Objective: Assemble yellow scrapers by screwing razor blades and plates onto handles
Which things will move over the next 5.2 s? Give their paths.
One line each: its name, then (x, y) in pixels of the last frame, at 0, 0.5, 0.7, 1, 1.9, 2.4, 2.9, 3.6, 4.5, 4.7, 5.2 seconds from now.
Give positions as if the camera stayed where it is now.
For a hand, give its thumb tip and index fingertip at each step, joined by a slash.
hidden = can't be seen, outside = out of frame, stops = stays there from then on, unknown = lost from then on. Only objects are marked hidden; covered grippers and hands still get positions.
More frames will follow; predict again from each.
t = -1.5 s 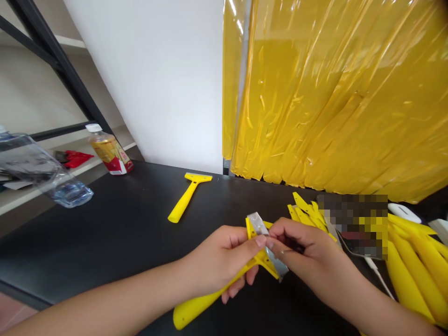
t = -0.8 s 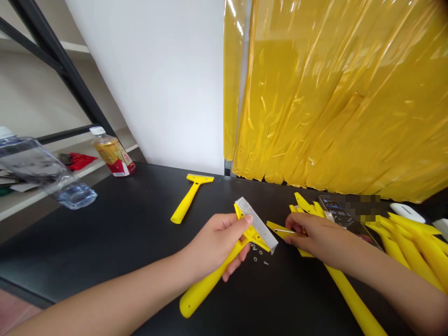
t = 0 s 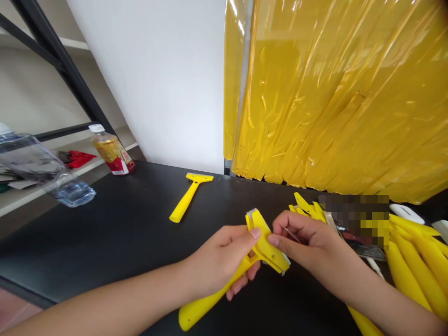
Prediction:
yellow scraper handle: (227, 282) (227, 285) (223, 272) (245, 241) (223, 249) (224, 261) (226, 261) (225, 257) (225, 254) (230, 263) (229, 261)
silver razor blade: (272, 239) (270, 236) (267, 225) (271, 232) (249, 201) (258, 211) (258, 211) (253, 206) (250, 204) (258, 210) (259, 210)
yellow clamping plate: (270, 242) (268, 243) (261, 230) (267, 237) (248, 209) (254, 220) (256, 220) (251, 214) (249, 213) (255, 220) (256, 221)
small red-handled screwdriver: (301, 241) (292, 241) (313, 247) (306, 245) (288, 240) (314, 234) (313, 235) (284, 245) (289, 227) (298, 230) (302, 232)
left hand: (263, 230)/(259, 265) (268, 251)/(261, 269) (261, 244)/(265, 246) (250, 247)/(269, 215) (251, 211)/(249, 226) (260, 223)/(254, 244) (259, 222)/(254, 246) (255, 217)/(247, 245) (253, 215)/(247, 242) (257, 222)/(251, 249) (257, 222)/(254, 245)
right hand: (268, 235)/(279, 245) (263, 237)/(280, 247) (273, 236)/(287, 254) (266, 253)/(282, 274) (277, 232)/(269, 234) (277, 225)/(273, 233) (276, 227)/(276, 243) (285, 238)/(273, 241) (271, 229)/(274, 236) (273, 225)/(274, 233) (283, 226)/(273, 228)

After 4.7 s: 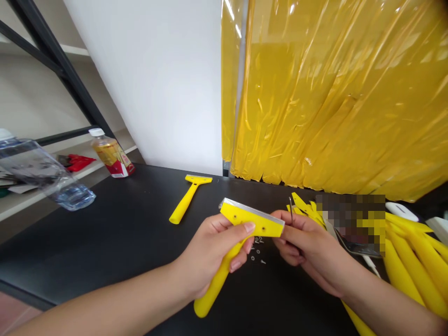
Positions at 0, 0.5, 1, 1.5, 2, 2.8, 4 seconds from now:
yellow scraper handle: (228, 261) (228, 260) (228, 259) (221, 252) (221, 251) (217, 249) (219, 248)
silver razor blade: (255, 210) (256, 210) (254, 208) (245, 202) (244, 201) (239, 197) (239, 196)
yellow clamping plate: (251, 219) (253, 220) (252, 218) (243, 210) (242, 210) (237, 206) (237, 205)
small red-handled screwdriver: (294, 229) (298, 231) (296, 230) (299, 222) (274, 229) (290, 211) (292, 220)
left hand: (254, 222)/(249, 248) (255, 221)/(252, 244) (255, 220)/(252, 242) (248, 213)/(240, 236) (247, 211)/(237, 238) (243, 207)/(235, 230) (242, 206)/(234, 229)
right hand: (270, 224)/(272, 232) (280, 225)/(270, 227) (277, 225)/(270, 229) (277, 219)/(270, 224) (270, 228)/(258, 221) (283, 208)/(281, 212) (279, 219)/(281, 228)

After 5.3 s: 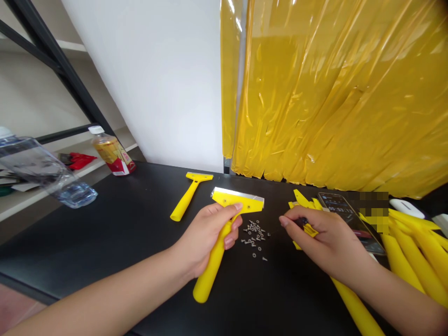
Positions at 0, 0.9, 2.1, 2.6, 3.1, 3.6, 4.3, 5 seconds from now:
yellow scraper handle: (219, 245) (220, 254) (221, 258) (223, 261) (220, 258) (219, 258) (217, 255) (216, 255)
silver razor blade: (239, 193) (244, 201) (248, 205) (249, 206) (242, 201) stops
yellow clamping plate: (237, 202) (242, 209) (246, 213) (246, 215) (241, 210) stops
small red-handled screwdriver: (295, 222) (315, 240) (314, 240) (299, 241) (299, 240) (301, 239) (299, 237) (299, 236)
left hand: (243, 203)/(235, 226) (252, 212)/(241, 237) (252, 217)/(242, 245) (254, 219)/(245, 245) (248, 213)/(240, 240) (247, 213)/(237, 239) stops
right hand: (282, 220)/(285, 232) (307, 243)/(299, 244) (307, 244)/(298, 240) (303, 252)/(300, 253) (298, 251)/(301, 242) (297, 248)/(299, 244) (298, 243)/(303, 237) (296, 242)/(302, 242)

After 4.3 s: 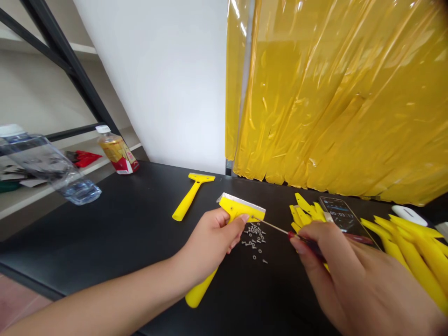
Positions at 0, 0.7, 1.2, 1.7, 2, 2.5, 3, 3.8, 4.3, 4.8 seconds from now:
yellow scraper handle: (218, 256) (218, 255) (218, 252) (219, 247) (218, 241) (226, 243) (235, 250) (239, 265) (237, 260) (230, 245)
silver razor blade: (244, 201) (245, 201) (245, 200) (243, 197) (236, 191) (249, 196) (277, 217) (289, 242) (286, 237) (267, 209)
yellow clamping plate: (242, 209) (243, 209) (242, 208) (241, 204) (233, 198) (247, 204) (271, 225) (281, 248) (278, 244) (263, 218)
small red-handled screwdriver: (301, 240) (301, 239) (296, 238) (292, 235) (283, 231) (265, 274) (299, 225) (297, 224) (301, 225) (294, 215)
small silver screw: (252, 217) (253, 217) (252, 215) (250, 211) (244, 203) (256, 211) (280, 237) (288, 262) (285, 258) (270, 227)
left hand: (250, 214)/(237, 239) (248, 213)/(237, 238) (250, 213)/(235, 237) (247, 209)/(237, 233) (237, 199)/(235, 218) (241, 202)/(243, 210) (256, 217)/(262, 236) (274, 242)/(273, 254) (270, 234)/(258, 233) (256, 217)/(250, 218)
right hand: (300, 246)/(305, 240) (298, 245)/(303, 245) (294, 247)/(305, 257) (294, 241)/(300, 253) (293, 243)/(281, 235) (265, 263)/(265, 273) (278, 222)/(279, 232) (278, 226)/(268, 244) (285, 226)/(287, 248) (291, 214)/(283, 215)

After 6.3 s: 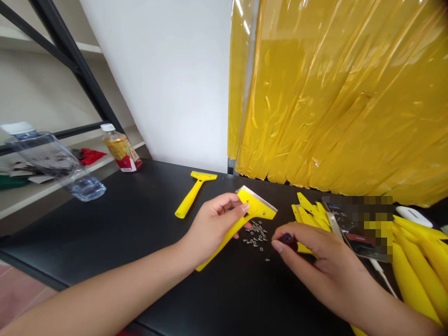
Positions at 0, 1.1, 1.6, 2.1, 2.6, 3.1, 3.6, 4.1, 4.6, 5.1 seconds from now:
yellow scraper handle: (228, 234) (229, 234) (229, 234) (229, 234) (228, 234) (234, 249) (234, 252) (236, 245) (234, 232) (231, 227)
silver razor blade: (260, 198) (260, 198) (260, 198) (260, 198) (261, 199) (272, 218) (274, 220) (269, 215) (259, 203) (254, 195)
yellow clamping plate: (256, 204) (257, 204) (257, 204) (257, 204) (257, 205) (267, 224) (268, 227) (263, 220) (255, 209) (250, 201)
small red-handled screwdriver: (284, 241) (287, 244) (287, 245) (286, 243) (287, 243) (314, 240) (308, 249) (294, 240) (287, 237) (284, 228)
small silver screw: (263, 214) (264, 213) (264, 214) (264, 214) (264, 214) (275, 235) (275, 238) (269, 231) hidden hidden
small silver screw: (267, 259) (267, 260) (267, 259) (265, 255) (266, 252) (260, 220) (260, 222) (257, 218) (250, 208) (247, 202)
left hand: (252, 206)/(247, 211) (252, 206)/(247, 210) (251, 205)/(246, 209) (252, 205)/(246, 209) (252, 205)/(249, 210) (262, 219)/(258, 226) (265, 224)/(259, 231) (261, 221)/(258, 227) (253, 210)/(251, 217) (250, 205)/(248, 206)
right hand: (279, 244)/(274, 246) (281, 249)/(276, 249) (281, 249)/(276, 248) (282, 249)/(275, 246) (284, 246)/(277, 243) (315, 256)/(309, 235) (312, 260)/(302, 250) (297, 252)/(292, 249) (288, 246)/(298, 255) (285, 236)/(289, 232)

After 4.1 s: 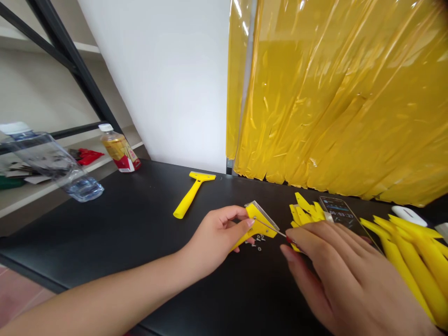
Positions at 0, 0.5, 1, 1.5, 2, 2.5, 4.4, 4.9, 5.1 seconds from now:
yellow scraper handle: (234, 245) (233, 232) (230, 227) (229, 225) (230, 224) (229, 223) (204, 210) (191, 197) (190, 195)
silver razor blade: (267, 215) (257, 203) (252, 196) (251, 193) (250, 191) (249, 191) (228, 183) (222, 184) (222, 182)
yellow clamping plate: (261, 220) (253, 209) (248, 201) (248, 199) (247, 196) (246, 195) (225, 187) (220, 187) (219, 186)
small red-handled screwdriver: (292, 240) (284, 236) (282, 227) (278, 227) (280, 223) (278, 224) hidden hidden hidden
small silver screw: (255, 217) (248, 208) (245, 202) (244, 200) (244, 198) (242, 197) hidden hidden hidden
left hand: (259, 221)/(257, 227) (251, 210)/(249, 217) (248, 205)/(246, 206) (247, 203)/(246, 202) (246, 202)/(246, 202) (245, 201)/(244, 201) (223, 199)/(221, 190) (212, 195)/(213, 185) (214, 193)/(214, 179)
right hand: (294, 252)/(290, 248) (286, 246)/(296, 254) (283, 236)/(287, 232) (278, 233)/(283, 232) (278, 229)/(280, 228) (276, 227)/(277, 219) unknown

